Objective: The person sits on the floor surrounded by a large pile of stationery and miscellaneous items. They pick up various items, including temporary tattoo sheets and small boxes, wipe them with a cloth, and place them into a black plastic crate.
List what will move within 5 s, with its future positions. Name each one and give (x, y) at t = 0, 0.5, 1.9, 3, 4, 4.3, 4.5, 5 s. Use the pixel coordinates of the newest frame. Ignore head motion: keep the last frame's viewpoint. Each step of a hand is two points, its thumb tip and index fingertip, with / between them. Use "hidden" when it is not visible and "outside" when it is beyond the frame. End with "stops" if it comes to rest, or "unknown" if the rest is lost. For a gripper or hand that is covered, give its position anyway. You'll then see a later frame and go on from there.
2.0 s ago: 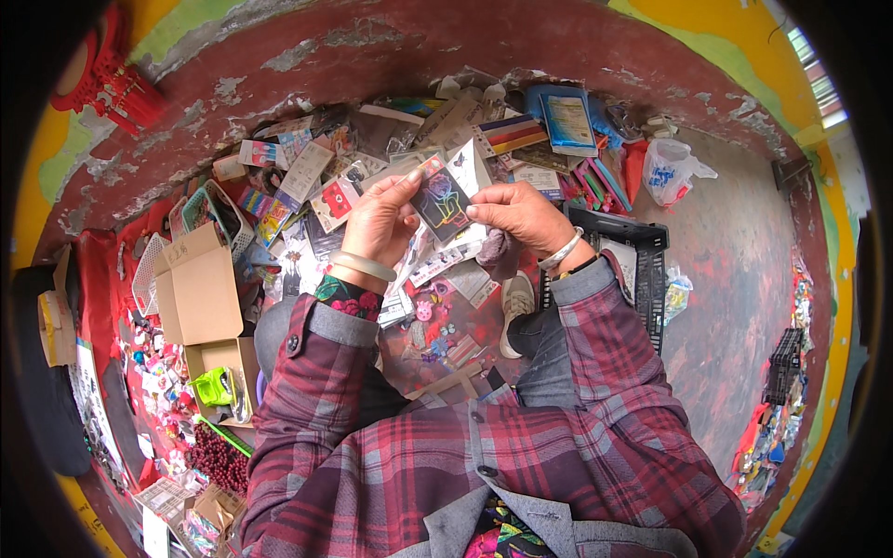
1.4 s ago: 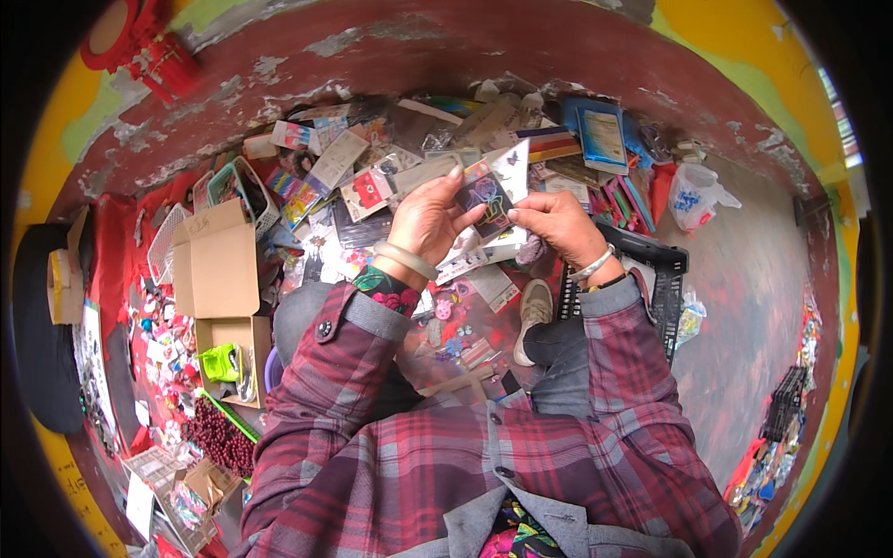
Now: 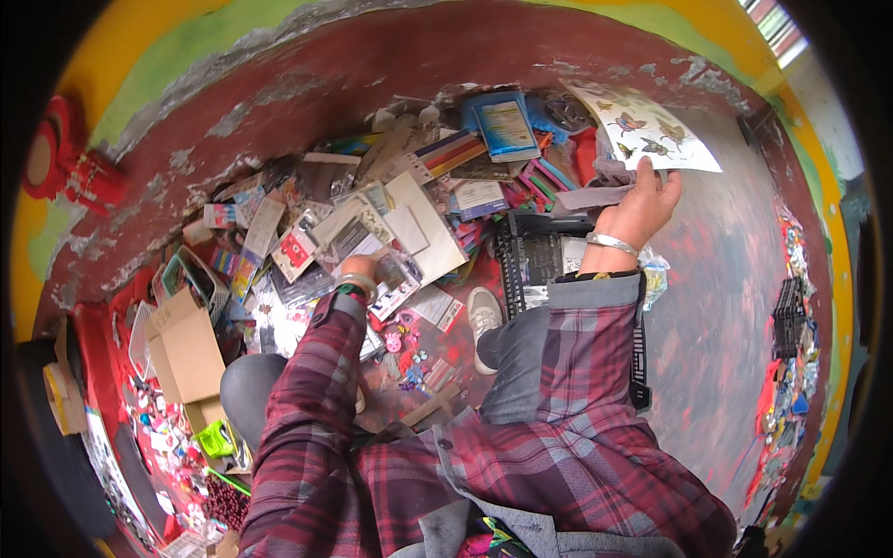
butterfly temporary tattoo pack: (642, 130) (598, 117) (277, 237) (341, 265) (312, 271) (324, 293) (325, 300) (333, 306)
mauve-gray wiping cloth: (600, 181) (561, 185) (467, 199) (396, 184) (272, 236) (285, 196) (270, 233) (313, 179)
left hand: (379, 272)/(380, 260) (378, 197)/(389, 208) (221, 249)/(238, 218) (292, 241)/(319, 228) (222, 258)/(261, 226) (236, 258)/(298, 217) (219, 263)/(269, 217) (273, 255)/(302, 204)
right hand: (648, 158)/(662, 154) (600, 140)/(620, 125) (510, 136)/(482, 144) (423, 136)/(405, 101) (278, 293)/(249, 259) (293, 238)/(273, 199) (276, 286)/(250, 252) (321, 186)/(325, 148)

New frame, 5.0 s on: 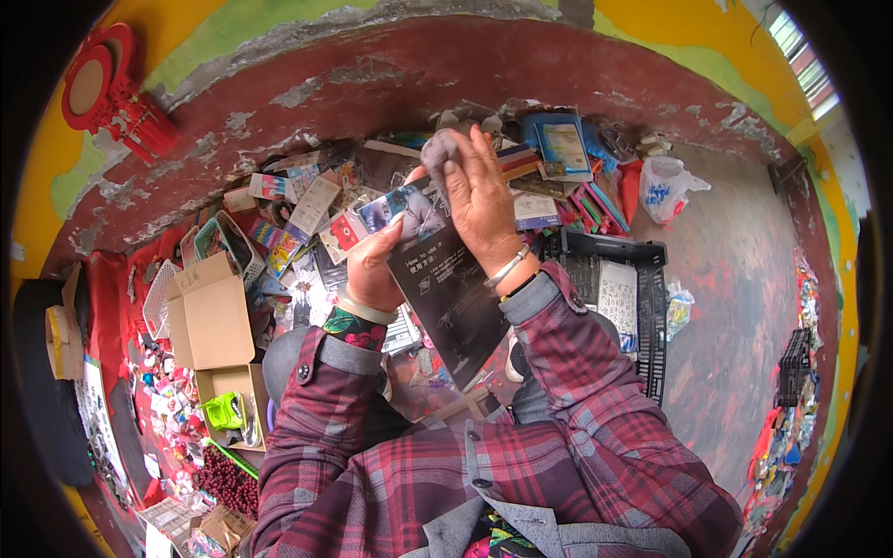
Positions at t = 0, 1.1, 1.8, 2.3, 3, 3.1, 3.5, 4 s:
butterfly temporary tattoo pack: (440, 276) (434, 287) (449, 231) (421, 251) (425, 188) (431, 211) (402, 188) (400, 196)
mauve-gray wiping cloth: (441, 158) (459, 176) (548, 135) (404, 165) (381, 192) (398, 179) (392, 198) (417, 174)
left hand: (397, 215)/(425, 177) (356, 191)/(408, 173) (394, 239)/(412, 231) (359, 204)/(414, 189) (325, 211)/(388, 178) (356, 222)/(410, 198) (357, 202)/(390, 185) (358, 196)/(391, 183)
right hand: (448, 166)/(457, 133) (461, 158)/(449, 156) (560, 135)/(564, 117) (413, 209)/(402, 180) (393, 235)/(379, 196) (407, 214)/(401, 173) (402, 228)/(393, 191) (421, 202)/(423, 165)

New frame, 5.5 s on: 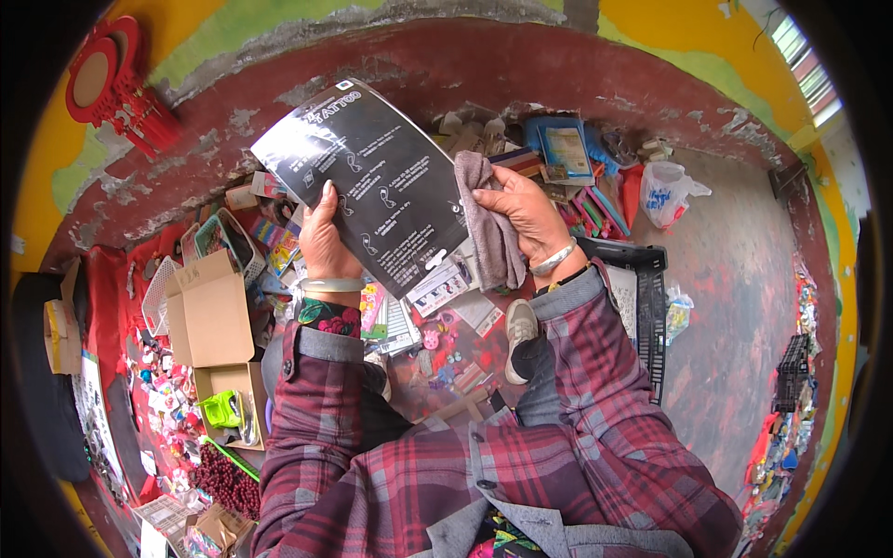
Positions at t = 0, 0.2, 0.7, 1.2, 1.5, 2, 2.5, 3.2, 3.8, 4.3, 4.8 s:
butterfly temporary tattoo pack: (374, 188) (367, 180) (348, 169) (358, 166) (377, 145) (356, 194) (392, 199) (416, 226) (440, 249) (452, 247) (441, 244)
mauve-gray wiping cloth: (487, 223) (488, 222) (484, 209) (454, 228) (457, 229) (414, 262) (447, 187) (404, 197) (446, 157) (475, 161) (411, 179)
left hand: (328, 186)/(332, 172) (318, 186)/(325, 168) (296, 187)/(306, 166) (312, 187)/(316, 166) (324, 181)/(335, 161) (301, 189)/(326, 165) (338, 192)/(379, 167) (333, 191)/(391, 173) (424, 230)/(437, 198) (429, 259)/(446, 216) (407, 239)/(417, 193)
right hand: (477, 190)/(463, 171) (486, 188)/(474, 167) (510, 171)/(488, 168) (470, 189)/(453, 175) (457, 203)/(457, 188) (438, 260)/(414, 251) (437, 228)/(427, 189) (411, 244)/(407, 204) (440, 198)/(443, 160) (480, 159)/(484, 130) (423, 213)/(426, 177)

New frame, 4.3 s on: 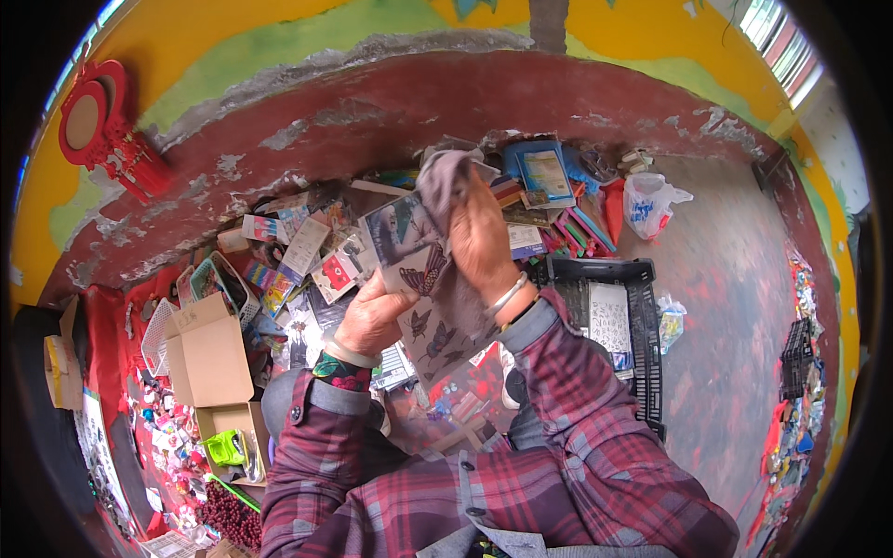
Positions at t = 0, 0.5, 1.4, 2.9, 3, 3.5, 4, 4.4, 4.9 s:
butterfly temporary tattoo pack: (430, 286) (418, 284) (409, 261) (340, 212) (349, 212) (343, 200) (397, 208) (398, 204) (423, 260)
mauve-gray wiping cloth: (444, 202) (385, 225) (454, 248) (496, 202) (492, 191) (368, 266) (405, 214) (403, 218) (399, 226)
left hand: (408, 300)/(422, 256) (385, 282)/(393, 237) (345, 244)/(384, 223) (323, 242)/(338, 216) (334, 245)/(351, 217) (318, 239)/(370, 225) (363, 266)/(401, 244) (311, 251)/(386, 225) (367, 244)/(404, 228)
right hand: (448, 200)/(451, 170) (398, 256)/(399, 222) (464, 192)/(463, 178) (504, 189)/(494, 174) (501, 185)/(491, 164) (368, 322)/(352, 285) (401, 280)/(396, 228) (403, 271)/(402, 219) (403, 272)/(401, 249)

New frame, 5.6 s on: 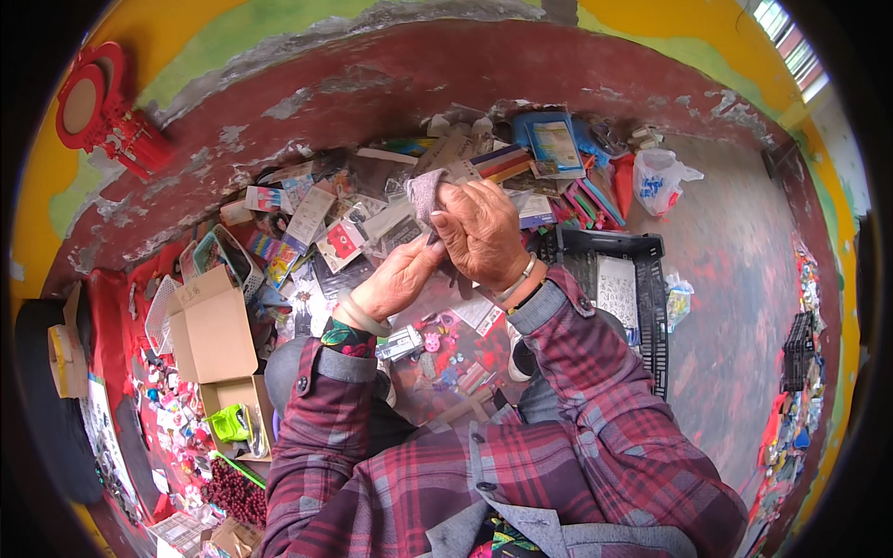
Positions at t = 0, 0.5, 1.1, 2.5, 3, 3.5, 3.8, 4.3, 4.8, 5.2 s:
butterfly temporary tattoo pack: (435, 248) (442, 258) (355, 191) (412, 146) (398, 129) (411, 137) (405, 161) (387, 178) (667, 169) (705, 352)
mauve-gray wiping cloth: (428, 199) (497, 210) (513, 207) (506, 245) (501, 254) (494, 253) (495, 250) (512, 259) (677, 287) (681, 430)
left hand: (440, 245)/(457, 245) (397, 218)/(422, 211) (241, 208)/(267, 174) (288, 207)/(306, 192) (276, 214)/(299, 194) (279, 217)/(299, 197) (272, 213)/(303, 196) (292, 201)/(301, 185) (307, 195)/(325, 180) (316, 198)/(331, 187)
right hand: (433, 214)/(441, 190) (506, 148)/(513, 161) (513, 184)/(505, 151) (493, 178)/(488, 192) (493, 183)/(481, 187) (490, 186)/(479, 191) (481, 190)/(467, 192) (476, 205)/(464, 208) (703, 245)/(693, 253) (709, 395)/(704, 395)

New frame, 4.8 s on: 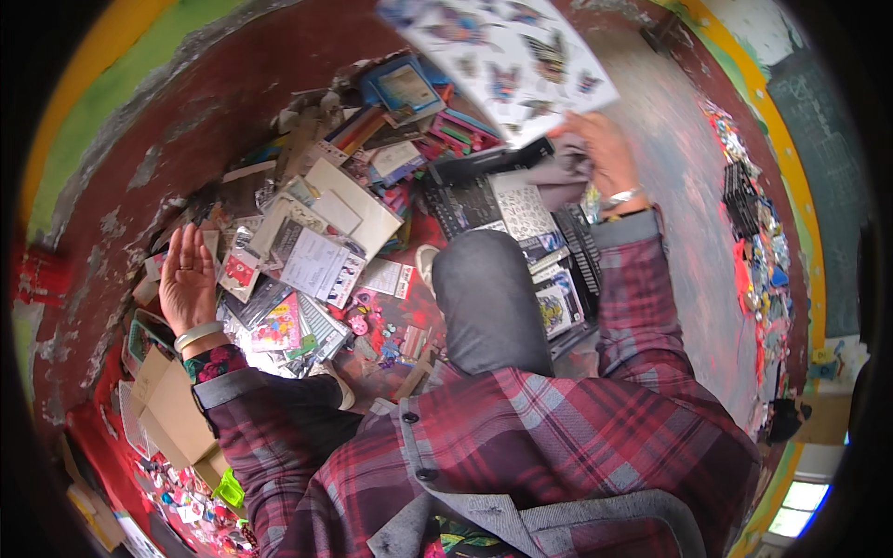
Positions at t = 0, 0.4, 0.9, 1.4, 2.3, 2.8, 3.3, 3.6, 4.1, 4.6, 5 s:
butterfly temporary tattoo pack: (502, 59) (640, 230) (568, 300) (538, 224) (526, 216) (525, 218) (522, 216) (525, 215) (524, 213) (513, 202) (513, 202)
mauve-gray wiping cloth: (562, 172) (643, 312) (613, 325) (540, 287) (531, 281) (528, 290) (528, 280) (534, 282) (540, 273) (539, 183) (334, 265)
left hand: (171, 246)/(183, 224) (185, 245)/(195, 227) (215, 267)/(228, 251) (235, 284)/(246, 271) (259, 281)/(271, 278) (265, 280)/(278, 277) (267, 279)/(280, 277) (271, 279)/(283, 277) (273, 286)/(284, 280) (326, 277)/(337, 279) (292, 267)/(319, 246)
right hand: (574, 119)/(567, 131) (658, 269)/(653, 270) (606, 302)/(605, 301) (553, 260)/(551, 262) (546, 246)/(544, 251) (532, 256)/(530, 261) (544, 247)/(542, 252) (548, 243)/(546, 248) (549, 242)/(545, 247) (547, 158)/(536, 151) (332, 240)/(309, 217)

